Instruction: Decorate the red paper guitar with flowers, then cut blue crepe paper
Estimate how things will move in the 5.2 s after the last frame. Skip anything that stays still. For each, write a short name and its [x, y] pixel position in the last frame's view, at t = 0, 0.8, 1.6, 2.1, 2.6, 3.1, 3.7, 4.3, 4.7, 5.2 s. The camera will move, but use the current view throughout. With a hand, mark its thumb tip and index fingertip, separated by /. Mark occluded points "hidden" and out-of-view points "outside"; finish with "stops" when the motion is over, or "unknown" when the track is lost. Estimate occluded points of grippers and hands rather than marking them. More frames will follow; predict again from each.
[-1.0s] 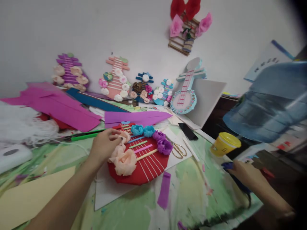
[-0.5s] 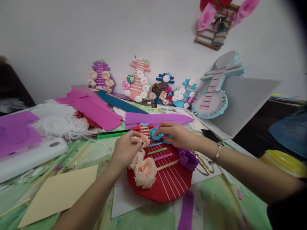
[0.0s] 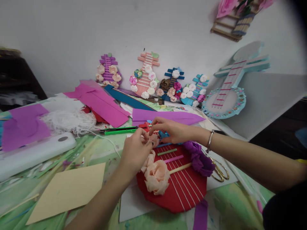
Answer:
red paper guitar: [173, 167] [173, 167] [173, 167] [173, 167] [173, 167] [173, 167] [173, 167] [173, 157] [188, 125] [185, 122]
peach paper flower: [153, 139] [151, 138] [150, 138] [150, 137] [151, 138] [153, 140] [150, 139] [151, 129] [168, 107] [166, 108]
left hand: [150, 142]/[148, 140] [149, 143]/[145, 143] [149, 144]/[145, 143] [150, 144]/[148, 142] [150, 144]/[149, 141] [153, 135]/[148, 138] [135, 135]/[134, 137] [145, 135]/[147, 136] [136, 123]/[142, 119] [144, 133]/[143, 129]
right hand: [160, 140]/[150, 138] [156, 139]/[156, 143] [156, 138]/[156, 143] [157, 138]/[156, 143] [157, 139]/[156, 143] [161, 133]/[156, 135] [214, 198]/[221, 207] [195, 189]/[199, 182] [196, 163]/[199, 154] [193, 157]/[198, 152]

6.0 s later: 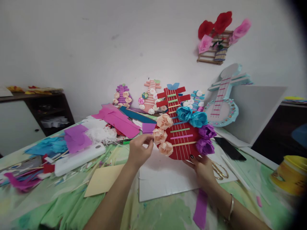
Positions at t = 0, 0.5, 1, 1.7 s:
left hand: [152, 140]/[155, 139] [153, 141]/[154, 131] [151, 137]/[152, 135] [174, 136]/[180, 134]

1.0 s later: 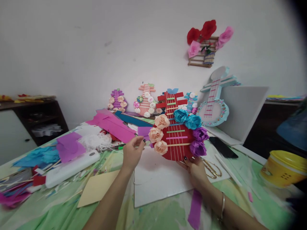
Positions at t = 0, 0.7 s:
left hand: [144, 141]/[146, 138] [166, 139]/[172, 136]

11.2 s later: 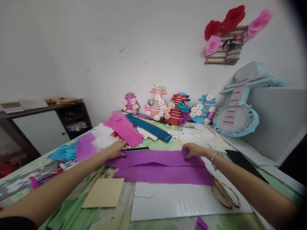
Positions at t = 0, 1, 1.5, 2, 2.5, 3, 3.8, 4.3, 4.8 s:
long purple crepe paper sheet: [158, 165] [154, 171] [145, 178] stops
large magenta crepe paper sheet: [124, 130] [124, 130] [124, 130] [124, 130] [122, 125] [138, 108] [138, 128] [146, 177] [144, 179]
red crepe paper scrap: hidden hidden hidden hidden hidden [134, 82] [71, 42] [65, 160] outside
right hand: [186, 159]/[183, 153] [213, 178]/[208, 178] [193, 178]/[191, 183] [193, 187]/[186, 187] [196, 189]/[186, 184] [165, 146]/[166, 134] [156, 160]/[147, 149] [185, 163]/[180, 159] [206, 196]/[192, 192]

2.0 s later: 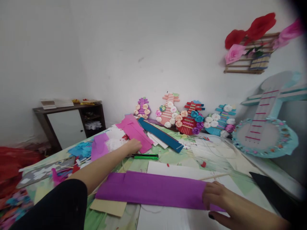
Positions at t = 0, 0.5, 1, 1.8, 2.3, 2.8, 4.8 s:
large magenta crepe paper sheet: [135, 133] [134, 129] [153, 114] [153, 135] [154, 189] [153, 192] [157, 177]
red crepe paper scrap: hidden hidden [157, 91] [111, 57] [88, 158] outside outside
left hand: [142, 153]/[143, 148] [150, 138]/[150, 134] [143, 80]/[146, 81] [90, 52]/[96, 43] unknown
right hand: [211, 214]/[201, 212] [214, 218]/[201, 208] [178, 158]/[179, 144] [170, 173]/[159, 159] [200, 181]/[193, 175] [226, 229]/[208, 219] [209, 169]/[208, 167]

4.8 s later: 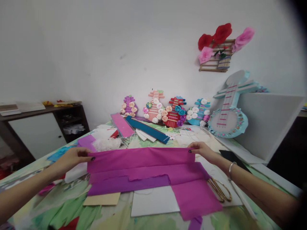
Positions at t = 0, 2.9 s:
long purple crepe paper sheet: [122, 185] [151, 166]
large magenta crepe paper sheet: [146, 165] [150, 183]
left hand: [96, 158]/[94, 157] [100, 178]/[102, 174]
right hand: [189, 151]/[188, 150] [192, 174]/[187, 169]

